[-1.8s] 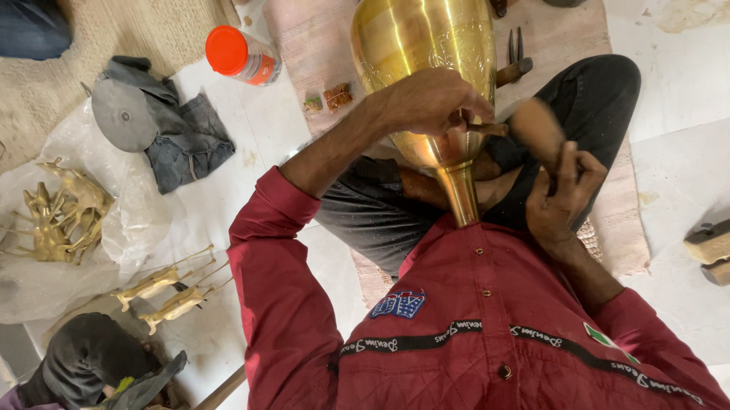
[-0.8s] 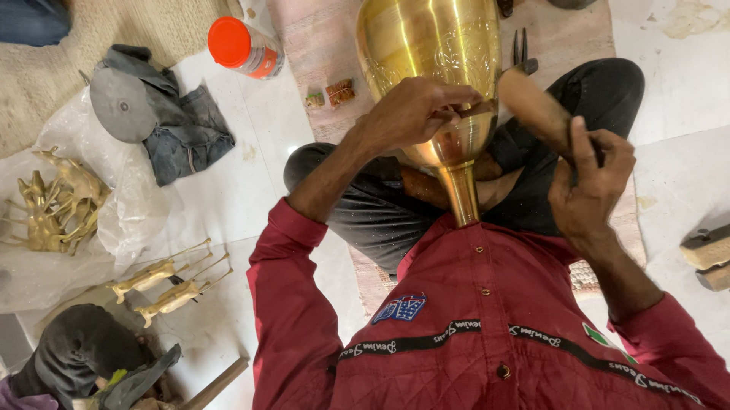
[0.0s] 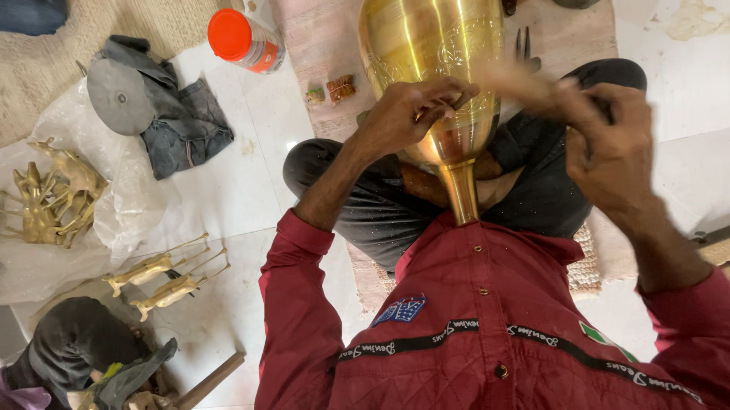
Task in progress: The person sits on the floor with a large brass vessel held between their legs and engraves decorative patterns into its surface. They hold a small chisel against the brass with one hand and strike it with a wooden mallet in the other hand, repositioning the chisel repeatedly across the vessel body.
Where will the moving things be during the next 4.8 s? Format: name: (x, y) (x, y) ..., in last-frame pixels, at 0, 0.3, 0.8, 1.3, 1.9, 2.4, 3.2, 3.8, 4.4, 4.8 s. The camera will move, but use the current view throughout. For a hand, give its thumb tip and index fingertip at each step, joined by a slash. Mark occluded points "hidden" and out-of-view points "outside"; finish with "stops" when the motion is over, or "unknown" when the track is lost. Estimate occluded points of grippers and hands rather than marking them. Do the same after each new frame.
small metal chisel: (460, 100) (443, 95) (447, 74) (459, 74) (485, 88) (481, 102) (485, 121) (486, 118) (484, 121) (480, 97)
wooden stick mallet: (542, 95) (527, 73) (542, 90) (535, 86) (580, 98) (583, 137) (563, 158) (536, 137) (544, 148) (553, 112)
left hand: (448, 110)/(464, 85) (439, 112)/(446, 78) (444, 86)/(450, 51) (453, 91)/(468, 53) (465, 98)/(493, 75) (459, 103)/(499, 88) (465, 117)/(488, 118) (468, 110)/(494, 113) (466, 113)/(487, 115) (469, 99)/(494, 89)
right hand: (576, 127)/(563, 85) (573, 103)/(561, 68) (561, 136)/(572, 91) (583, 127)/(569, 83) (570, 143)/(593, 99) (553, 173)/(597, 145) (546, 181)/(571, 162) (537, 179)/(559, 143) (546, 181)/(566, 151) (573, 155)/(581, 114)

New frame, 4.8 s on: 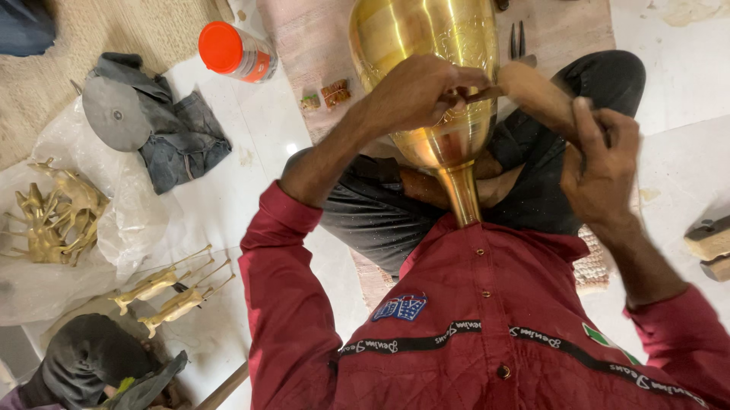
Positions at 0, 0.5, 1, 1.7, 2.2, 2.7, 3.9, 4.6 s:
small metal chisel: (477, 97) (443, 77) (415, 107) (415, 105) (438, 83) (452, 75) (474, 86) (473, 86)
wooden stick mallet: (551, 107) (521, 40) (454, 49) (458, 29) (531, 20) (525, 88) (554, 91) (564, 94)
left hand: (465, 99)/(490, 88) (437, 96)/(444, 61) (429, 104)/(416, 83) (426, 108)/(399, 92) (439, 99)/(433, 63) (448, 92)/(455, 52) (457, 100)/(483, 64) (459, 100)/(484, 66)
right hand: (574, 149)/(580, 108) (599, 67)/(566, 30) (542, 46)/(483, 33) (537, 45)/(498, 22) (597, 57)/(547, 30) (552, 131)/(553, 90) (574, 139)/(582, 95) (564, 142)/(587, 98)

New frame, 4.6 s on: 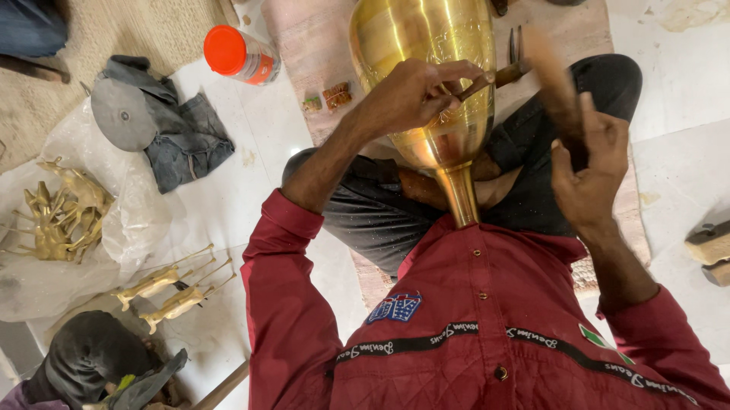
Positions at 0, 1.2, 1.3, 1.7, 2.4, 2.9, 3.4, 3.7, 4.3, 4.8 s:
small metal chisel: (471, 89) (483, 127) (481, 123) (475, 97) (455, 91) (461, 97) (469, 104) (465, 99) (470, 107) (478, 122)
wooden stick mallet: (561, 97) (550, 151) (559, 145) (552, 95) (557, 60) (535, 93) (553, 121) (524, 124) (565, 114) (586, 147)
left hand: (457, 102)/(482, 69) (465, 116)/(489, 121) (463, 119)/(488, 119) (456, 111)/(480, 89) (446, 108)/(458, 75) (448, 109)/(463, 79) (452, 112)/(481, 93) (450, 110)/(472, 82) (457, 116)/(484, 95) (459, 121)/(488, 111)
right hand: (562, 144)/(583, 101) (545, 174)/(562, 151) (550, 170)/(581, 144) (578, 135)/(585, 97) (569, 110)/(585, 49) (572, 133)/(567, 86) (553, 165)/(577, 124) (545, 169)/(545, 122) (555, 142)/(588, 107) (554, 173)/(593, 159)

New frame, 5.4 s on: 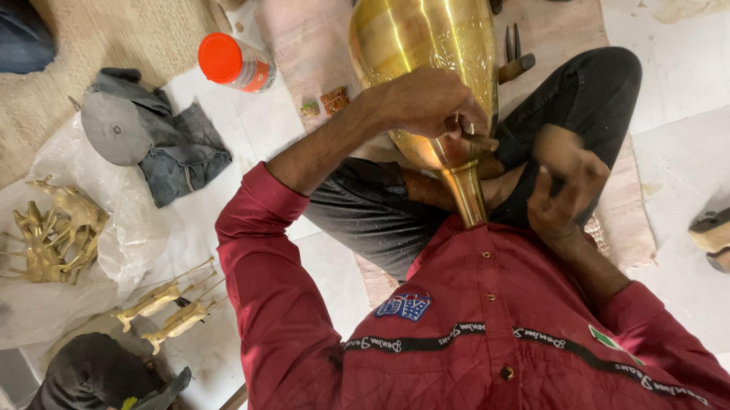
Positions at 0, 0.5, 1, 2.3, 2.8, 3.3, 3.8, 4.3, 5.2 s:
small metal chisel: (477, 139) (475, 103) (418, 116) (405, 123) (399, 125) (407, 122) (412, 115) (458, 103) (473, 116)
wooden stick mallet: (562, 159) (564, 131) (516, 80) (430, 76) (465, 47) (451, 61) (489, 63) (524, 97) (585, 113)
left hand: (463, 133)/(482, 135) (459, 107)/(494, 92) (428, 123)/(425, 94) (418, 127)/(398, 111) (418, 128)/(396, 120) (422, 122)/(403, 105) (431, 117)/(426, 93) (445, 110)/(471, 84) (461, 123)/(489, 103)
right hand: (547, 167)/(573, 153) (554, 162)/(586, 131) (563, 102)/(545, 72) (468, 81)/(419, 67) (493, 62)/(461, 33) (476, 77)/(432, 61) (541, 68)/(501, 48) (544, 136)/(548, 93) (564, 143)/(606, 107)

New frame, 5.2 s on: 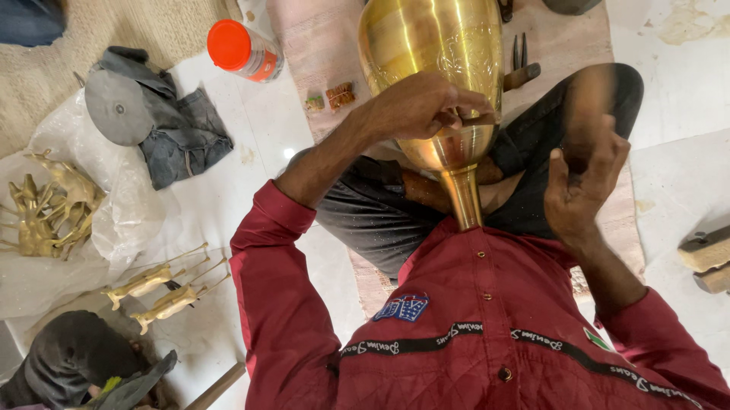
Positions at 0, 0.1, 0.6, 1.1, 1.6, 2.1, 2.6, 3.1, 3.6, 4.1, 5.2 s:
small metal chisel: (476, 121) (472, 122) (476, 126) (348, 24) (348, 17) (322, 34) (351, 139) (368, 204) (374, 266) (385, 274) hidden
wooden stick mallet: (585, 125) (529, 127) (538, 128) (523, 133) (532, 120) (552, 119) (661, 195) (640, 248) (637, 254) (649, 261) (652, 231)
left hand: (463, 126)/(492, 109) (462, 127)/(483, 113) (460, 126)/(487, 117) (359, 23)/(353, 6) (348, 2)/(367, 8) (325, 31)/(327, 10) (328, 222)/(339, 216) (353, 247)/(362, 243) (371, 261)/(378, 256) (378, 271)/(385, 265) (297, 265)/(303, 247)
right hand: (563, 153)/(605, 120) (548, 162)/(554, 127) (548, 168)/(559, 134) (522, 180)/(539, 140) (476, 148)/(486, 143) (497, 147)/(496, 143) (616, 194)/(634, 198) (596, 231)/(621, 212) (593, 227)/(617, 209) (598, 230)/(621, 210) (599, 233)/(625, 217)

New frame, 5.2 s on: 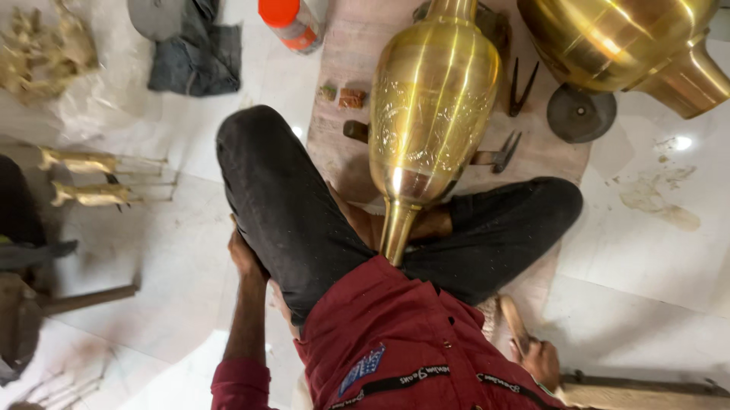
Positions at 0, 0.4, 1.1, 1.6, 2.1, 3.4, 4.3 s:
large engraved brass vase: (433, 102) (433, 102) (430, 110) (429, 111) (429, 114) (423, 123) (412, 132)
small metal chisel: hidden hidden hidden hidden (281, 208) (323, 119) (318, 119)
wooden stick mallet: (519, 333) (506, 317) stops
claw hammer with wooden handle: (484, 158) (484, 158) (484, 158) (484, 158) (484, 158) (482, 175) (473, 177)
left hand: (237, 224)/(252, 211) (273, 187)/(287, 188) (292, 190)/(304, 197) (298, 217)/(308, 227) (289, 196)/(296, 207) (318, 103)/(330, 133) (334, 108)/(331, 109)
right hand: (505, 331)/(531, 328) (516, 305)/(549, 306) (408, 230)/(415, 225) (393, 232)/(409, 221) (390, 230)/(406, 218) (530, 156)/(498, 176) (515, 153)/(483, 173)

